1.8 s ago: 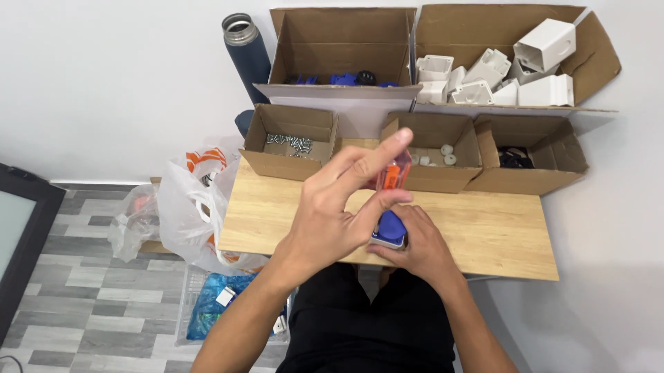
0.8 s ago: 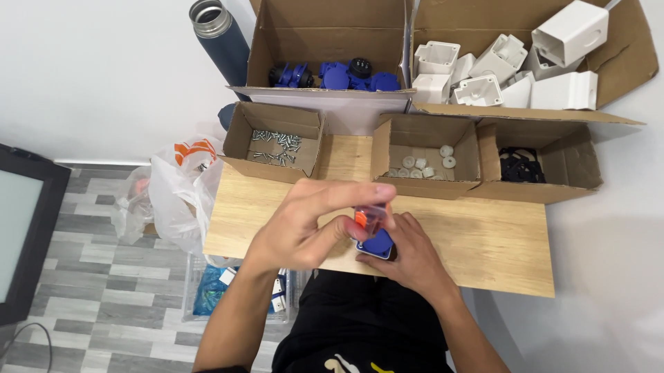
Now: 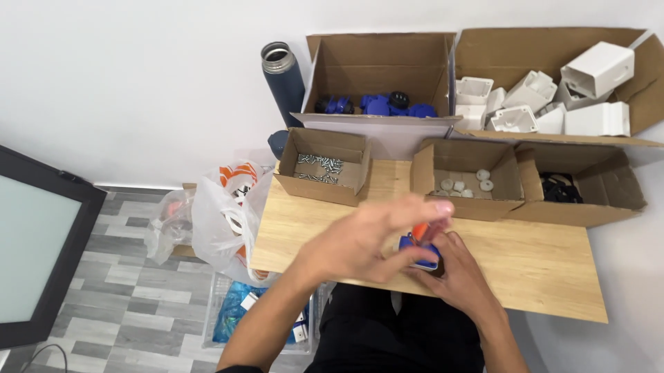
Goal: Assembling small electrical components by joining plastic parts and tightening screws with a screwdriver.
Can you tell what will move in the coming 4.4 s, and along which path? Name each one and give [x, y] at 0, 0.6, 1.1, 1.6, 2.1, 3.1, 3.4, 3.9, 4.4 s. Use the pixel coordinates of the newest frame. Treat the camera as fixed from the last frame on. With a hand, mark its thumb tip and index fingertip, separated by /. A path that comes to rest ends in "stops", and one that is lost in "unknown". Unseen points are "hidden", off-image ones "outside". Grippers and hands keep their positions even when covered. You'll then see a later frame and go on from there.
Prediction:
orange-handled screwdriver: [427, 232] [389, 168] [300, 127] [306, 137] [285, 156] [346, 252] [346, 254] [353, 256] [367, 249]
small silver screw: hidden hidden hidden hidden [369, 151] [445, 275] [444, 276] [444, 279] [444, 267]
left hand: [429, 248]/[446, 207] [415, 181]/[396, 130] [322, 136]/[285, 113] [325, 144]/[290, 124] [297, 153]/[236, 150] [340, 248]/[278, 229] [340, 249]/[279, 232] [351, 256]/[289, 236] [384, 262]/[331, 224]
right hand: [406, 268]/[414, 240] [413, 274]/[424, 233] [412, 276]/[421, 233] [411, 277]/[421, 234] [408, 274]/[418, 231] [433, 285]/[448, 276] [435, 285]/[447, 283] [435, 288]/[447, 290] [437, 308]/[456, 281]

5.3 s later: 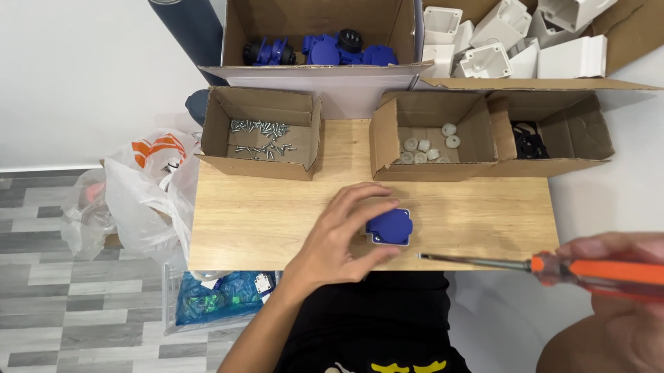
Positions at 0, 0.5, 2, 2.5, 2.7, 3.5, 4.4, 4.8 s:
orange-handled screwdriver: [565, 269] [516, 238] [504, 252] [512, 244] [504, 245] [501, 244] [497, 249] [499, 239]
small silver screw: [420, 256] [411, 239] stops
left hand: [400, 251]/[397, 205] [417, 249]/[417, 214] stops
right hand: [648, 286]/[581, 254] [564, 248]/[559, 211] [492, 278]/[568, 243] [542, 266]/[594, 216] [495, 267]/[573, 228] [489, 261]/[564, 220] [473, 271]/[536, 231] [524, 256]/[560, 215]

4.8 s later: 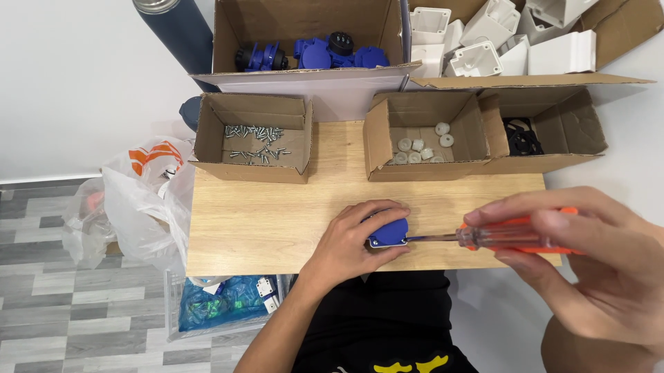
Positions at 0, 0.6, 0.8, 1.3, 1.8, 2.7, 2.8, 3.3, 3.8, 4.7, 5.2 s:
orange-handled screwdriver: [488, 236] [478, 230] [480, 231] [479, 233] [480, 239] [475, 230] [475, 228] [478, 237] [478, 230] [473, 233] [475, 237]
left hand: [409, 249]/[407, 211] [394, 250]/[407, 212] [359, 256]/[402, 213] [361, 254]/[402, 215] stops
right hand: [515, 252]/[544, 211] [501, 250]/[536, 189] [509, 249]/[539, 196] [485, 252]/[530, 190] [467, 261]/[529, 211] [470, 246]/[524, 191] [495, 244]/[525, 184] [451, 252]/[520, 211] [488, 248]/[533, 193] [461, 242]/[523, 203] [490, 248]/[521, 200]

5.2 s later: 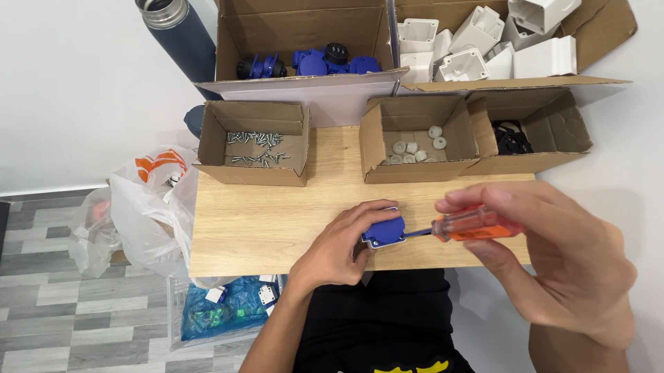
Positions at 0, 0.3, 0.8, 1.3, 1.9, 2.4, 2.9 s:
orange-handled screwdriver: [461, 227] [463, 227] [463, 222] [459, 224] [459, 228] [457, 230] [461, 213]
right hand: [476, 238]/[499, 190] [443, 237]/[494, 200] [464, 231]/[506, 190] [480, 237]/[492, 179] [440, 243]/[488, 201] [452, 242]/[482, 202] [437, 205]/[503, 176]

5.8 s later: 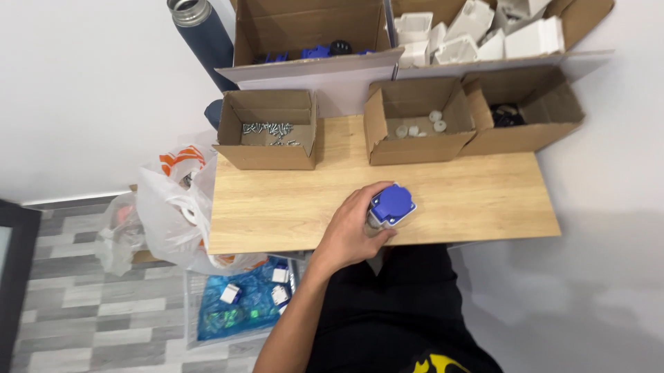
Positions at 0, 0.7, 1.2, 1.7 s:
white socket housing with blue lid: [390, 206] [389, 205] [384, 207] [361, 223]
left hand: [393, 236]/[390, 183] [390, 236]/[388, 182] [391, 228]/[383, 186] [370, 241]/[359, 203]

